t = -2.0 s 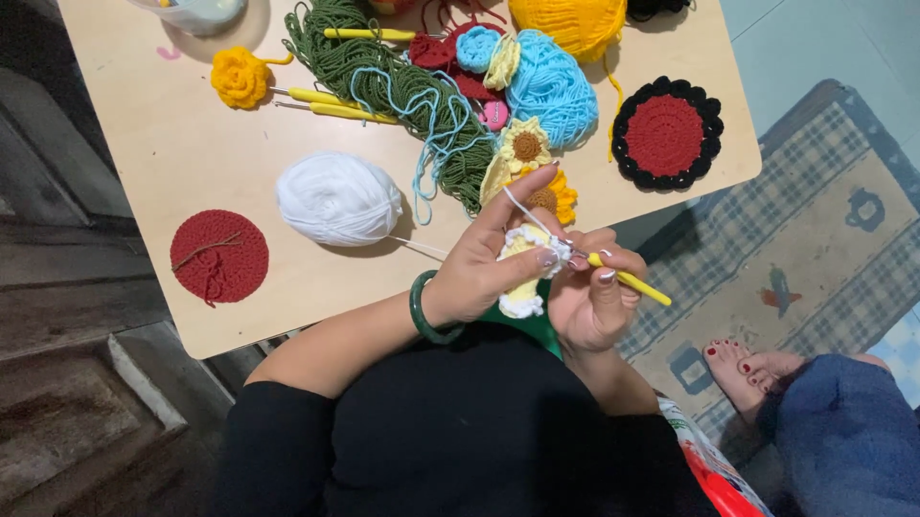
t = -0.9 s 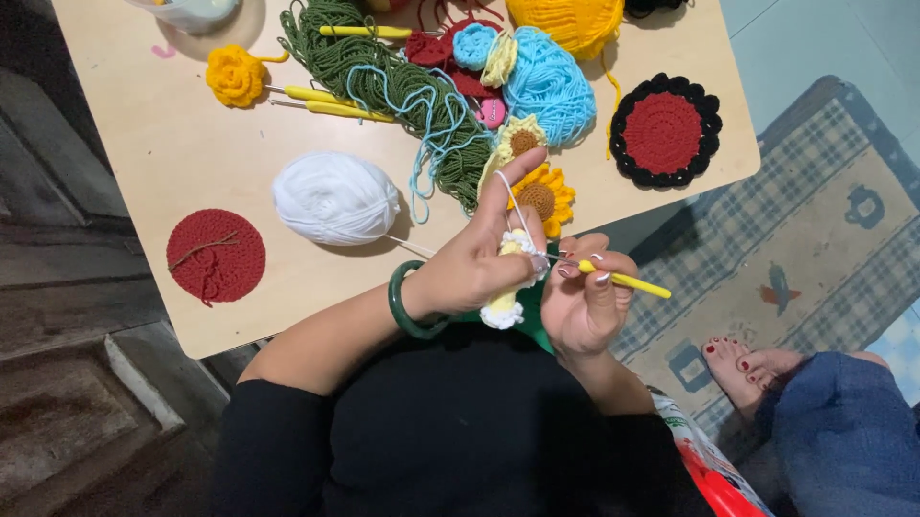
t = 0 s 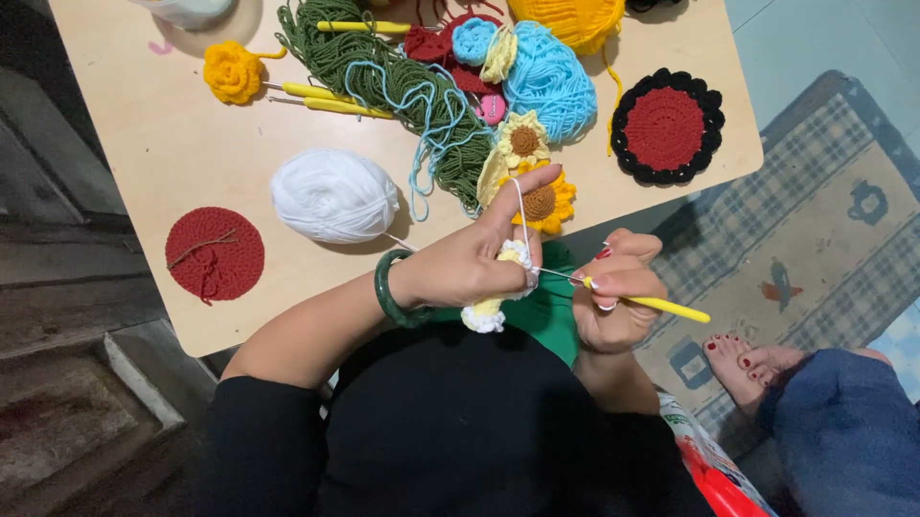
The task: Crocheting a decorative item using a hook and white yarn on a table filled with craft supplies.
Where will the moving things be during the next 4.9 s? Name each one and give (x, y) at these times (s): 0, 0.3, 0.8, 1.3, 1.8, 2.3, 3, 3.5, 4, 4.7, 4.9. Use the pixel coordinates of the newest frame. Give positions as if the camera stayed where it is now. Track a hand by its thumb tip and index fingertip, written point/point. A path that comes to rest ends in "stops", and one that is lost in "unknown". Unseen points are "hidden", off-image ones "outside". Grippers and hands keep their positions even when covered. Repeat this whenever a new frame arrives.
yellow-handled crochet hook: (632, 297) (635, 292) (622, 273) (628, 277) (614, 278) (627, 248) (630, 272) (601, 293) (611, 273) (600, 297) (596, 304)
pale yellow crochet piece with white edging: (497, 289) (494, 289) (524, 281) (535, 279) (524, 270) (540, 274) (548, 282) (521, 288) (513, 289) (518, 288) (526, 291)
left hand: (527, 279)/(553, 172) (524, 277)/(557, 180) (559, 266)/(570, 164) (544, 258)/(547, 181) (539, 254)/(543, 168) (480, 259)/(485, 253) (506, 247)/(531, 249) (544, 266)/(547, 208) (545, 267)/(548, 191) (548, 270)/(551, 190) (551, 274)/(553, 199)
right hand: (604, 301)/(591, 293) (611, 297)/(591, 287) (605, 271)/(595, 262) (599, 275)/(587, 267) (581, 268)/(566, 261) (608, 251)/(595, 252) (604, 276)/(588, 275) (577, 296)/(558, 284) (598, 274)/(585, 271) (578, 298)/(571, 287) (568, 306)/(559, 290)

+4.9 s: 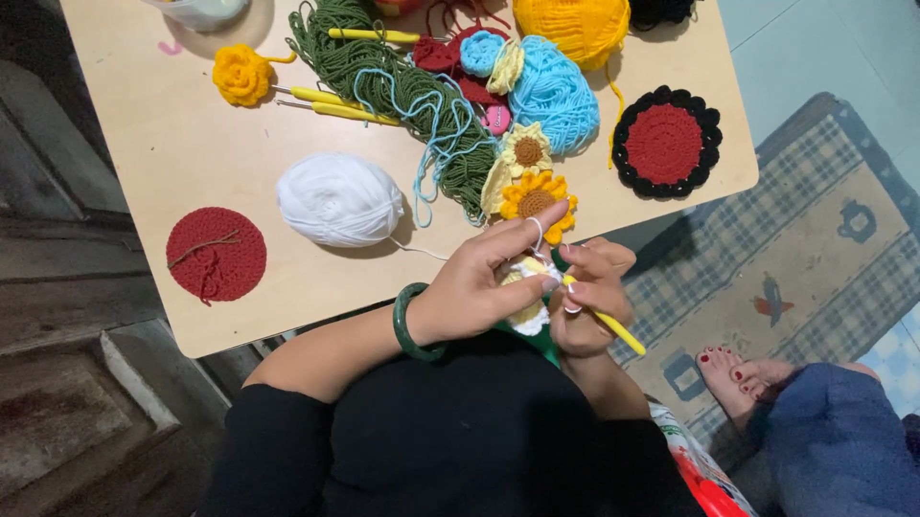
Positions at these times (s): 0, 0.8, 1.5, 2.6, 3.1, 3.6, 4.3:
yellow-handled crochet hook: (597, 312) (612, 294) (622, 297) (613, 301) (616, 294) (629, 297) (618, 303)
pale yellow crochet piece with white edging: (529, 297) (521, 299) (508, 302) (525, 300) (533, 296) (509, 297) (532, 307)
left hand: (553, 282)/(558, 208) (551, 281)/(561, 199) (542, 284)/(570, 207) (558, 274)/(580, 205) (568, 279)/(582, 204) (544, 272)/(572, 208) (563, 279)/(588, 214)
right hand: (569, 314)/(561, 297) (599, 299)/(586, 293) (609, 302)/(601, 296) (597, 299)/(594, 292) (606, 299)/(602, 289) (619, 300)/(607, 295) (600, 298)/(600, 294)

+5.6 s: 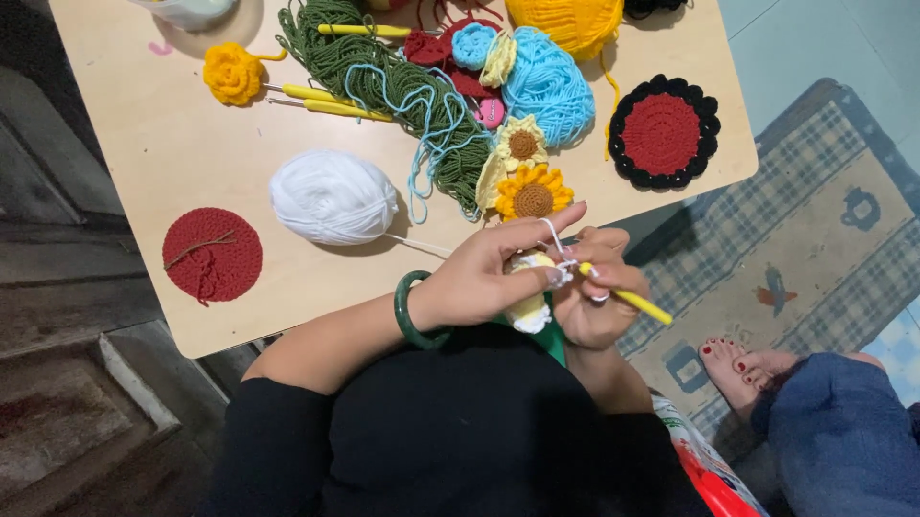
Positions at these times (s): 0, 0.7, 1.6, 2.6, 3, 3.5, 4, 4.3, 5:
yellow-handled crochet hook: (615, 289) (621, 265) (643, 298) (630, 312) (612, 332) (595, 328) (621, 319) (639, 305) (629, 288)
pale yellow crochet piece with white edging: (530, 294) (543, 289) (529, 273) (535, 258) (540, 254) (542, 277) (534, 306) (515, 285) (520, 287)
left hand: (563, 276)/(584, 205) (547, 270)/(561, 179) (536, 257)/(555, 180) (532, 258)/(556, 200) (543, 253)/(551, 183) (550, 268)/(531, 161) (541, 287)/(550, 180) (536, 269)/(547, 167) (548, 265)/(562, 171)
right hand: (601, 292)/(587, 282) (607, 265)/(594, 259) (610, 287)/(592, 280) (589, 299)/(578, 283) (575, 313)/(575, 293) (564, 297)/(572, 287) (592, 326)/(583, 302) (618, 312)/(596, 296) (619, 289)/(604, 279)

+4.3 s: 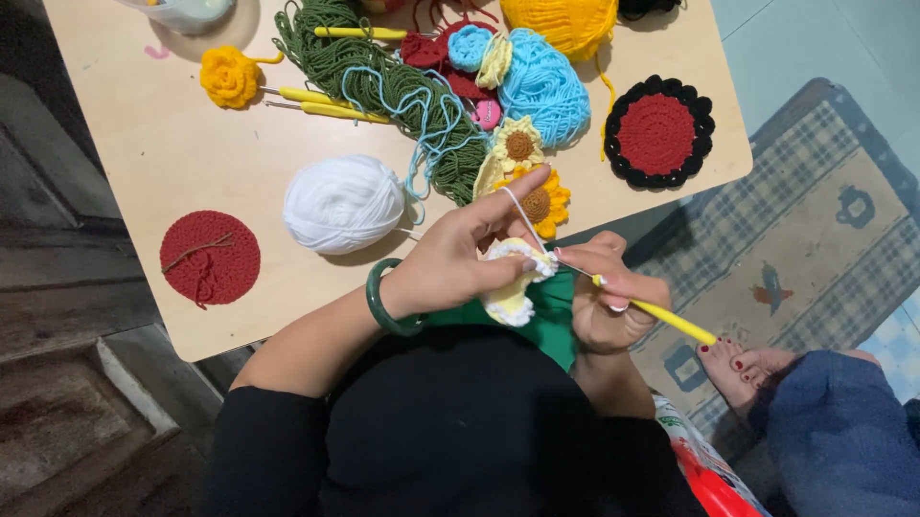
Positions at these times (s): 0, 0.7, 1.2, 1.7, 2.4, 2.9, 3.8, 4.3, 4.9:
yellow-handled crochet hook: (635, 303) (625, 286) (635, 286) (630, 292) (639, 291) (638, 294) (629, 300) (626, 281) (621, 259)
pale yellow crochet piece with white edging: (512, 284) (517, 286) (520, 292) (509, 300) (492, 309) (488, 309) (536, 294) (538, 263) (539, 281)
left hand: (533, 268)/(543, 166) (545, 264)/(558, 170) (553, 269)/(570, 175) (544, 275)/(575, 178) (530, 283)/(585, 208) (524, 278)/(586, 223) (560, 272)/(590, 191) (549, 270)/(564, 192) (500, 260)/(506, 225)
right hand: (615, 310)/(593, 295) (616, 287)/(601, 277) (631, 285)/(612, 279) (619, 294)/(603, 286) (616, 297)/(596, 292) (607, 299)/(586, 292) (608, 293)/(602, 288) (607, 282)/(589, 274) (610, 269)/(589, 263)

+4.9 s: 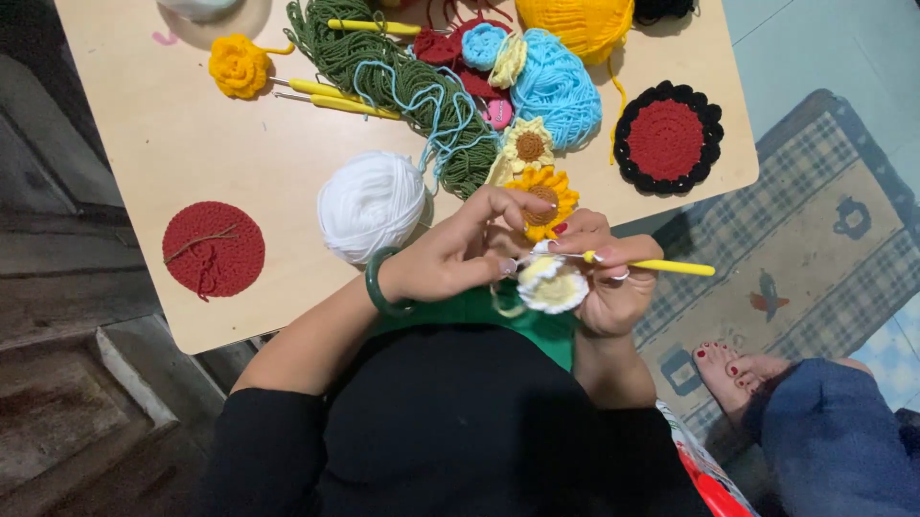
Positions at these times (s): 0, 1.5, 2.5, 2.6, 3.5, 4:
yellow-handled crochet hook: (632, 261) (627, 294) (628, 294) (599, 319) (635, 301) (618, 305)
pale yellow crochet piece with white edging: (549, 281) (543, 289) (529, 300) (536, 296) (507, 301) (522, 300)
left hand: (513, 259)/(521, 224) (570, 268)/(582, 196) (555, 276)/(587, 223) (554, 274)/(580, 237) (545, 259)/(575, 193) (556, 264)/(592, 209)
right hand: (622, 272)/(600, 265) (607, 295)/(601, 289) (617, 298)/(603, 290) (566, 311)/(574, 301) (621, 304)/(613, 297) (589, 304)/(587, 297)

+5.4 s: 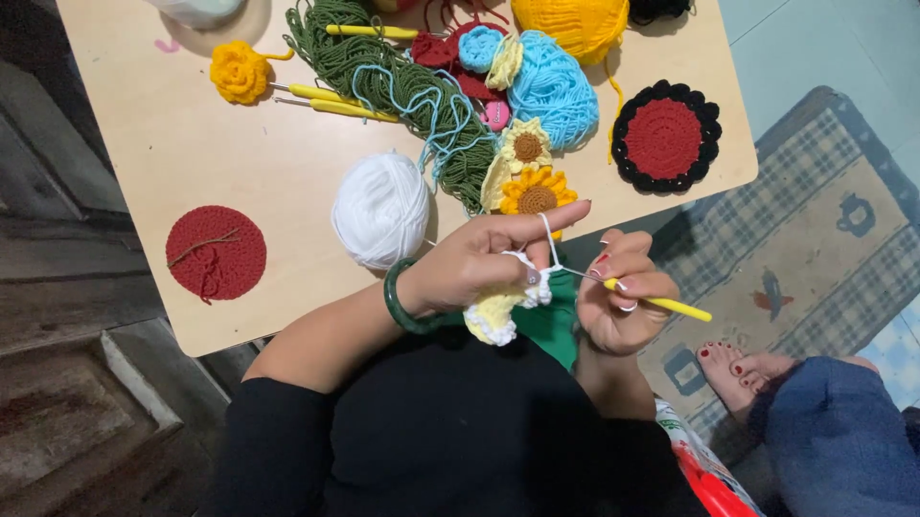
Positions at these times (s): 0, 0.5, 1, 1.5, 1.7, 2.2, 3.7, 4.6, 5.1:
yellow-handled crochet hook: (641, 297) (614, 299) (633, 268) (623, 264) (625, 261) (634, 259) (597, 326) (656, 287) (644, 274)
pale yellow crochet piece with white edging: (499, 304) (538, 308) (536, 290) (546, 270) (545, 269) (526, 280) (544, 282) (522, 249) (523, 273)
left hand: (533, 282)/(583, 210) (558, 280)/(585, 191) (557, 259)/(574, 188) (568, 257)/(576, 176) (564, 257)/(565, 164) (541, 257)/(552, 198) (562, 271)/(545, 158) (539, 250)/(558, 160) (567, 268)/(579, 184)
right hand: (628, 302)/(617, 297) (589, 306)/(577, 293) (623, 270)/(607, 267) (606, 261)/(599, 257) (610, 258)/(600, 252) (623, 260)/(607, 256) (561, 300)/(571, 291) (647, 294)/(616, 274) (642, 275)/(619, 266)

